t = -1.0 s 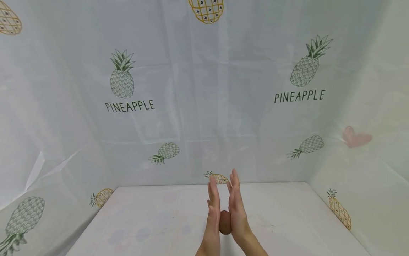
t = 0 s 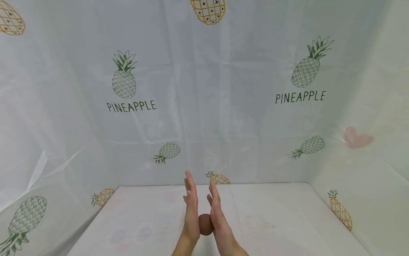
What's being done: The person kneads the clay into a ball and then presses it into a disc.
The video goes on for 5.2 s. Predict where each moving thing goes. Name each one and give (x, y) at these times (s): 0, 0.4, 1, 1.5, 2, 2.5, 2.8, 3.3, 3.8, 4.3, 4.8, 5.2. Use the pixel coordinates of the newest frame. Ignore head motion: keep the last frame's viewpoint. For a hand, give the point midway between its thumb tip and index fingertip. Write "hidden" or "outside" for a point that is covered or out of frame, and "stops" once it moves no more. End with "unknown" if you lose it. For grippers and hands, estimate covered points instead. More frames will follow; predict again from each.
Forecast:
brown clay ball: (206, 225) (214, 223) (231, 222) (222, 223) (207, 224) (215, 223) (220, 224) (227, 223) (213, 224) (210, 223) (227, 223) (229, 223)
left hand: (188, 183) (200, 188) (220, 194) (210, 192) (191, 183) (203, 188) (210, 190) (217, 194) (199, 187) (195, 186) (214, 192) (217, 193)
right hand: (215, 192) (225, 187) (245, 177) (232, 182) (218, 190) (226, 188) (233, 185) (239, 179) (224, 187) (224, 188) (244, 179) (244, 178)

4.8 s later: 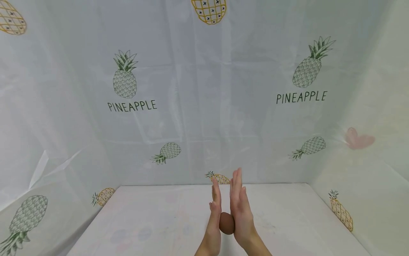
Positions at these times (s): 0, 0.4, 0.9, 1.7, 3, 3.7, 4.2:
brown clay ball: (227, 223) (229, 224) (216, 224) (217, 223) (210, 223) (216, 223) (229, 223)
left hand: (215, 192) (217, 193) (203, 186) (205, 189) (194, 184) (202, 188) (216, 192)
right hand: (244, 179) (245, 178) (228, 185) (233, 184) (222, 187) (231, 184) (246, 177)

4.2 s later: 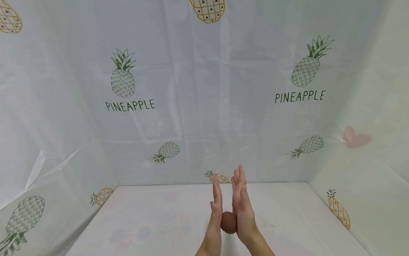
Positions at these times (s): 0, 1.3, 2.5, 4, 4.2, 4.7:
brown clay ball: (229, 223) (206, 223) (225, 222) (223, 223) (226, 224) (220, 224)
left hand: (216, 192) (187, 182) (211, 192) (212, 192) (215, 194) (207, 191)
right hand: (245, 177) (217, 190) (238, 181) (238, 181) (242, 179) (229, 184)

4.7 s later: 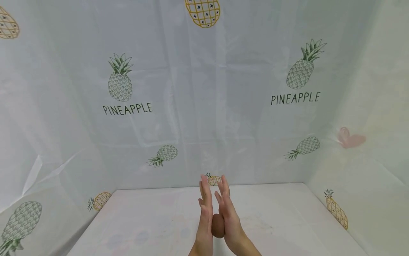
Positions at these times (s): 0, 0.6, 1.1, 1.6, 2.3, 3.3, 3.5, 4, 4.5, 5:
brown clay ball: (218, 225) (203, 226) (209, 225) (223, 226) (220, 225) (200, 225) (201, 224) (216, 223) (227, 223) (229, 223)
left hand: (205, 193) (184, 185) (194, 188) (213, 196) (207, 193) (181, 184) (183, 185) (204, 191) (215, 195) (216, 197)
right hand: (227, 185) (215, 192) (221, 188) (238, 181) (230, 183) (210, 193) (211, 193) (227, 185) (239, 178) (240, 179)

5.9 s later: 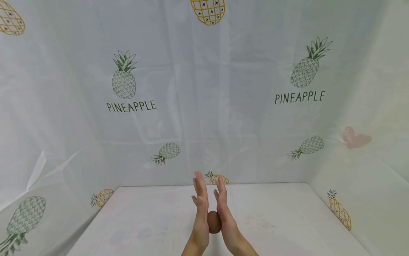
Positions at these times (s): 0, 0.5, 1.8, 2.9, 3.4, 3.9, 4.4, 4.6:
brown clay ball: (214, 222) (219, 222) (219, 222) (218, 222) (228, 223) (220, 222) (208, 224) (214, 224)
left hand: (199, 186) (207, 190) (204, 190) (205, 189) (216, 194) (206, 191) (194, 185) (200, 187)
right hand: (222, 187) (230, 185) (227, 184) (228, 184) (239, 178) (228, 184) (219, 189) (224, 187)

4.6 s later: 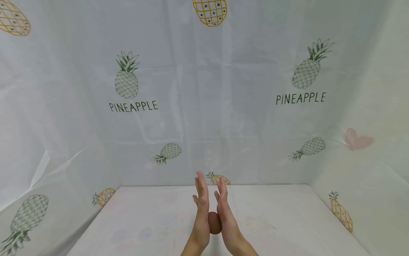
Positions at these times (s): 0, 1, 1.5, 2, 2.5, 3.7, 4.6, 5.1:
brown clay ball: (215, 223) (227, 223) (214, 224) (212, 223) (226, 223) (213, 225) (231, 224) (239, 222)
left hand: (201, 187) (218, 195) (201, 187) (198, 186) (216, 194) (198, 186) (219, 196) (227, 200)
right hand: (225, 187) (235, 181) (221, 187) (221, 187) (238, 179) (221, 188) (245, 177) (254, 175)

